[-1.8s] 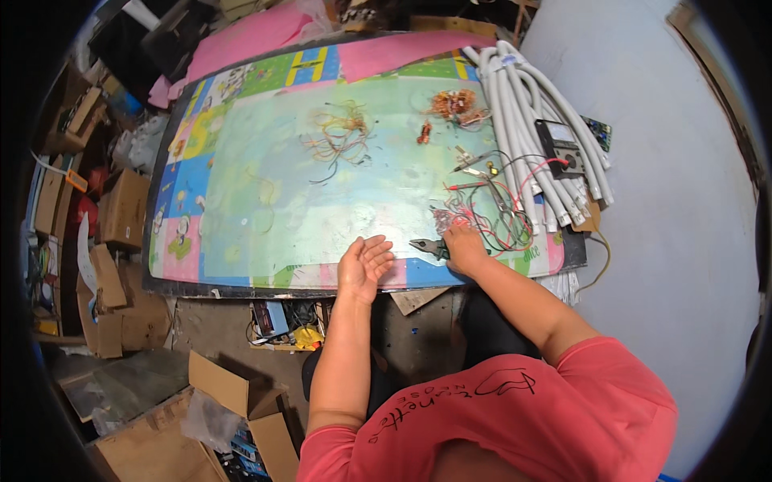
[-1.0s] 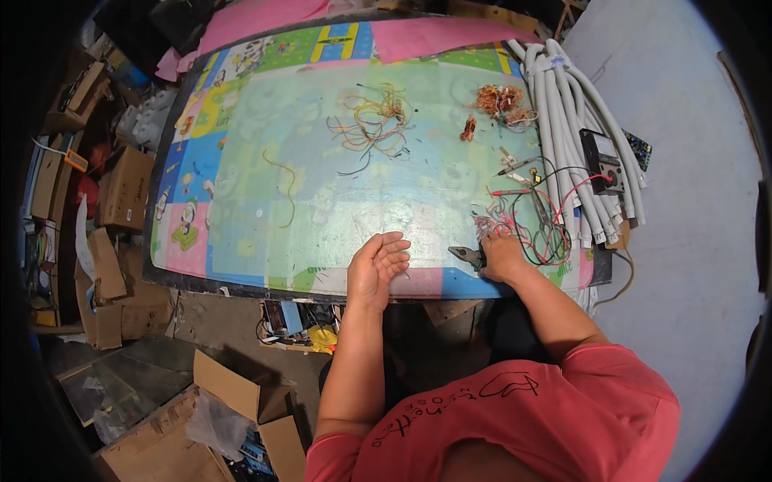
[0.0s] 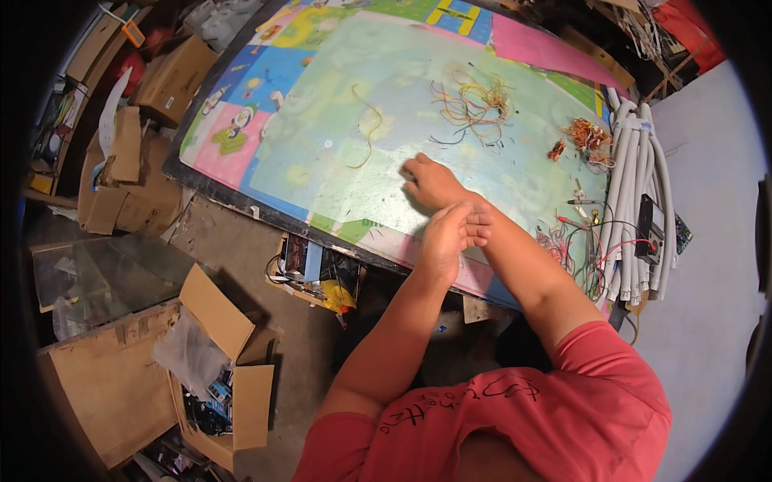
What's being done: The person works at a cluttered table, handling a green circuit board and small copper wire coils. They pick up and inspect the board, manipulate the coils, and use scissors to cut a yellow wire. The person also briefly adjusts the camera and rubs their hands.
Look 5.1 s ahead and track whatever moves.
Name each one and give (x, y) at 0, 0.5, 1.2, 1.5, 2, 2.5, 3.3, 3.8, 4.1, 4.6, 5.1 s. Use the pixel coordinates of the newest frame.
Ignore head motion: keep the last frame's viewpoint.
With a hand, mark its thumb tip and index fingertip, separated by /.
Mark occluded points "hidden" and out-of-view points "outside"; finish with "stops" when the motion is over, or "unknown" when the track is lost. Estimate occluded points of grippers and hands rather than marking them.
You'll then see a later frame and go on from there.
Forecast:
single yellow wire: (375, 124) (411, 145) (494, 225) (501, 228) (476, 313) (468, 293) (496, 206) (495, 208) (500, 211) (499, 220) (498, 217)
large dark metal scissors: hidden hidden hidden (585, 259) (586, 257) (554, 222) (495, 230) (484, 236) (489, 242) (494, 241) (486, 238)
left hand: (461, 201)/(479, 206) (410, 187)/(425, 184) (487, 233)/(485, 237) (492, 231)/(489, 238) (510, 227)/(517, 235) (482, 205)/(488, 214) (479, 210)/(481, 221) (478, 215)/(472, 223) (487, 214)/(485, 223) (486, 216)/(484, 226) (480, 220)/(482, 225)
right hand: (410, 184)/(407, 171) (400, 184)/(401, 177) (564, 245)/(564, 249) (584, 289)/(585, 290) (590, 284)/(594, 279) (545, 250)/(561, 254) (489, 267)/(509, 249) (491, 268)/(505, 254) (496, 268)/(501, 265) (501, 276)/(500, 284) (493, 266)/(506, 253)

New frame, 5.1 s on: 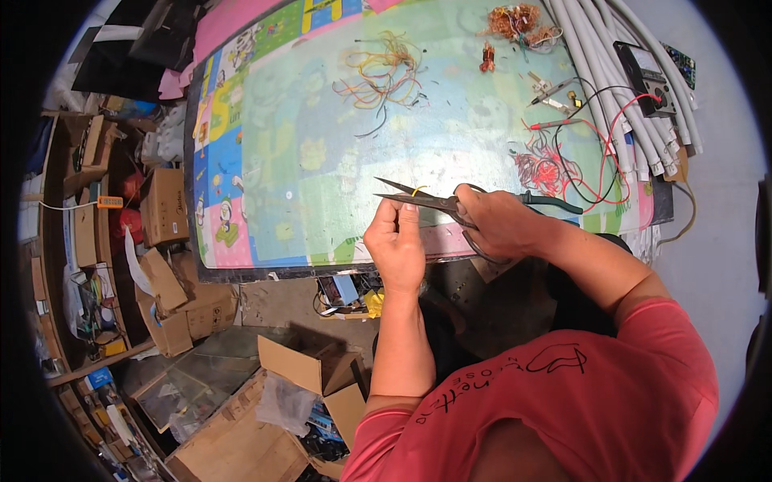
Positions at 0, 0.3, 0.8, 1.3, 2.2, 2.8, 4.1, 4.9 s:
single yellow wire: (415, 193) (415, 188) (426, 283) (428, 279) (414, 190) (417, 188) (426, 258) (435, 212)
large dark metal scissors: (444, 204) (443, 203) (447, 202) (444, 211) (446, 206) (447, 209) (491, 143) (469, 141)
left hand: (409, 201)/(416, 204) (411, 197)/(420, 200) (407, 200)/(413, 207) (405, 196)/(410, 206) (411, 194)/(421, 202) (430, 189)/(413, 227) (400, 195)/(413, 198) (403, 185)/(404, 184)
right hand: (466, 227)/(472, 208) (470, 227)/(473, 209) (471, 222)/(476, 204) (462, 245)/(462, 243) (462, 232)/(465, 230) (472, 248)/(475, 245) (518, 155)/(516, 139) (464, 163)/(481, 177)

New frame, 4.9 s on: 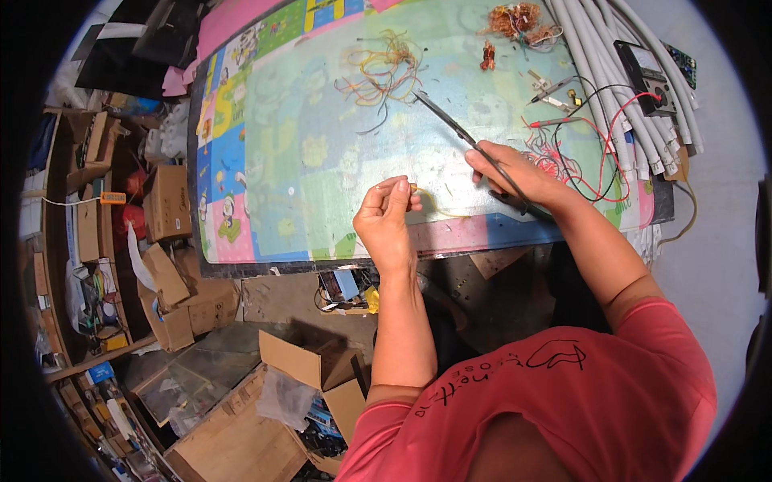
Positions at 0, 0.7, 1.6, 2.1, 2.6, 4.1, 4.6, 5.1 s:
single yellow wire: (434, 207) (432, 167) (429, 182) (419, 168) (406, 166) (386, 186) (379, 195) hidden
large dark metal scissors: (468, 139) (444, 139) (424, 161) (424, 143) (419, 184) (424, 203) (421, 197) (422, 196)
left hand: (403, 181)/(404, 180) (395, 181)/(393, 181) (426, 188)/(430, 197) (414, 182)/(420, 185) (382, 189)/(381, 186) (384, 191)/(388, 195) (379, 197)/(389, 189) (382, 198)/(390, 200)
right hand: (463, 159)/(480, 174) (457, 167)/(465, 165) (455, 170)/(453, 161) (443, 170)/(449, 151) (431, 216)/(447, 174) (428, 229)/(450, 224) (431, 222)/(452, 195) (433, 223)/(453, 197)

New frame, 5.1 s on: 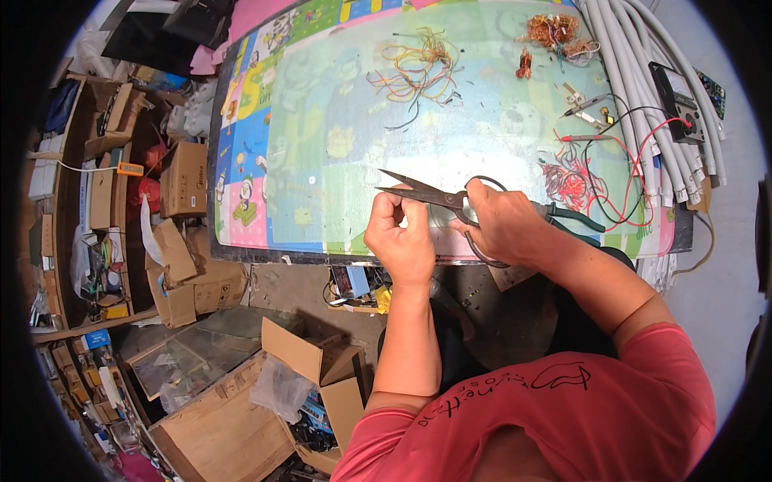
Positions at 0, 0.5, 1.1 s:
large dark metal scissors: (448, 199) (448, 203) (471, 166)
right hand: (456, 228)/(480, 203) (458, 227)/(482, 206) (477, 187)/(500, 174)

